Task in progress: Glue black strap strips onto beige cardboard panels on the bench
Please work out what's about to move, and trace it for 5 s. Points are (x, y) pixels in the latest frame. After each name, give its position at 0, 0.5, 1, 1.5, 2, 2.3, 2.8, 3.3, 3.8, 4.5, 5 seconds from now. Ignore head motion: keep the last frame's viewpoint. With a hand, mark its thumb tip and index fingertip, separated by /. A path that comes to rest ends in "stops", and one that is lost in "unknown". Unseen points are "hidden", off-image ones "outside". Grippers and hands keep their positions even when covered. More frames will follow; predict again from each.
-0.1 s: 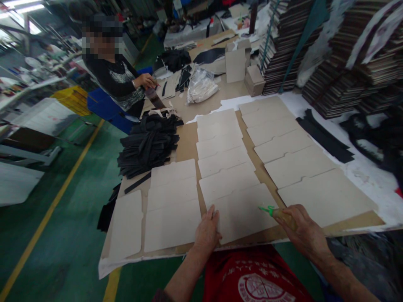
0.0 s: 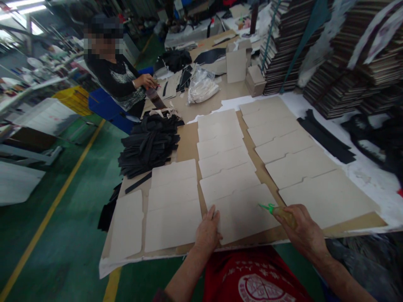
glue squeeze bottle with green nozzle: (283, 216) (268, 188) (260, 184) (259, 185) (245, 185) (228, 192) (225, 194) (223, 197) (230, 171) (218, 169) (219, 170)
left hand: (218, 239)/(218, 213) (210, 216)/(213, 206) (209, 215)/(214, 205) (209, 215)/(214, 206) (210, 216)/(215, 204) (211, 213)/(215, 206) (211, 213)/(214, 207) (211, 215)/(214, 207) (208, 192)/(210, 188) (208, 185)/(210, 184) (207, 185)/(210, 183)
right hand: (279, 216)/(283, 212) (263, 188)/(269, 184) (257, 184)/(259, 181) (255, 184)/(258, 181) (240, 186)/(245, 180) (224, 193)/(226, 191) (223, 194)/(224, 192) (219, 197)/(223, 194) (223, 172)/(231, 168) (217, 169)/(217, 167) (216, 170)/(219, 168)

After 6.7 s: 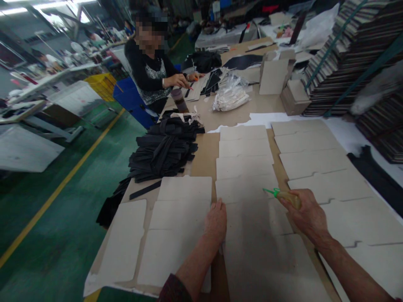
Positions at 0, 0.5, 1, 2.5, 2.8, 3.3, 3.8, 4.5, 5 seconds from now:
glue squeeze bottle with green nozzle: (288, 198) (251, 177) (239, 173) (279, 169) (279, 169) (276, 168) (274, 149) (277, 148) (271, 143)
left hand: (222, 216)/(225, 205) (221, 194)/(224, 189) (222, 188)/(224, 187) (221, 184)/(224, 183) (221, 185)/(224, 183) (221, 184)/(224, 183) (222, 175)/(222, 175) (221, 163)/(222, 165) (221, 162)/(223, 164)
right hand: (283, 197)/(289, 195) (246, 178)/(252, 174) (237, 172)/(238, 169) (273, 169)/(277, 166) (276, 168)/(278, 166) (273, 167)/(278, 164) (270, 149)/(275, 147) (274, 147)/(276, 146) (265, 143)/(271, 141)

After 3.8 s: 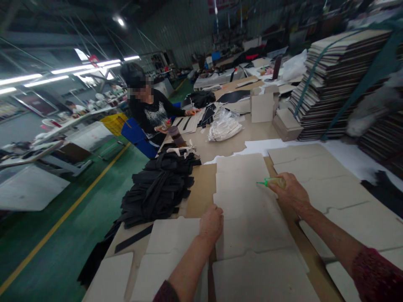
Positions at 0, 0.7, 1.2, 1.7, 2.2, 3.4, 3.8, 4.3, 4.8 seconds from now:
glue squeeze bottle with green nozzle: (275, 183) (278, 181) (270, 177) (238, 183) (238, 182) (263, 159) (264, 159) (263, 156) (235, 161)
left hand: (221, 217)/(221, 216) (219, 200)/(221, 202) (219, 200)/(222, 200) (219, 199)/(222, 199) (219, 200)/(221, 199) (217, 196)/(222, 194) stops
right hand: (271, 183)/(276, 179) (275, 181)/(277, 179) (264, 177)/(270, 174) (236, 183)/(237, 180) (236, 182)/(237, 181) (259, 160)/(262, 157) (262, 159)/(264, 157) (258, 156)/(262, 154) (232, 162)/(234, 159)

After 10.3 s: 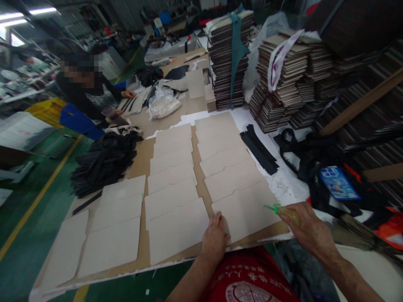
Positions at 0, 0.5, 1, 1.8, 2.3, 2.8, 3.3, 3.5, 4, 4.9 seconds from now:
glue squeeze bottle with green nozzle: (288, 214) (292, 207) (239, 195) (232, 193) (250, 177) (263, 178) (265, 177) (262, 178) (254, 157) (250, 156)
left hand: (225, 236)/(223, 218) (225, 236)/(224, 218) (216, 211)/(219, 203) (214, 207)/(217, 203) (213, 208)/(217, 204) (215, 202)/(213, 192) (214, 202)/(213, 191) (215, 202)/(213, 191) (209, 190)/(212, 186) (208, 186)/(211, 182)
right hand: (283, 215)/(286, 211) (285, 206)/(293, 204) (236, 195)/(239, 191) (228, 193)/(231, 192) (244, 177)/(253, 174) (258, 178)/(264, 175) (260, 177)/(264, 175) (257, 178)/(262, 176) (250, 158)/(256, 155) (246, 155)/(250, 154)

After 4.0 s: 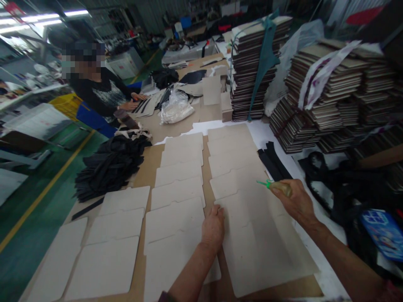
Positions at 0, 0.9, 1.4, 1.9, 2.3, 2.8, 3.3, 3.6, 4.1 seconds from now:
glue squeeze bottle with green nozzle: (280, 188) (273, 184) (253, 188) (236, 193) (240, 193) (243, 181) (233, 165) (231, 165) (230, 163)
left hand: (220, 218)/(223, 212) (219, 212)/(223, 206) (220, 212)/(223, 207) (220, 211)/(223, 208) (220, 211)/(223, 207) (219, 213)/(222, 206) (215, 183)/(219, 181) stops
right hand: (275, 188)/(281, 184) (269, 183)/(272, 181) (249, 188)/(253, 184) (233, 193)/(234, 191) (237, 194)/(239, 191) (237, 182)/(244, 177) (230, 167)/(233, 162) (228, 166)/(230, 162) (228, 164)/(229, 161)

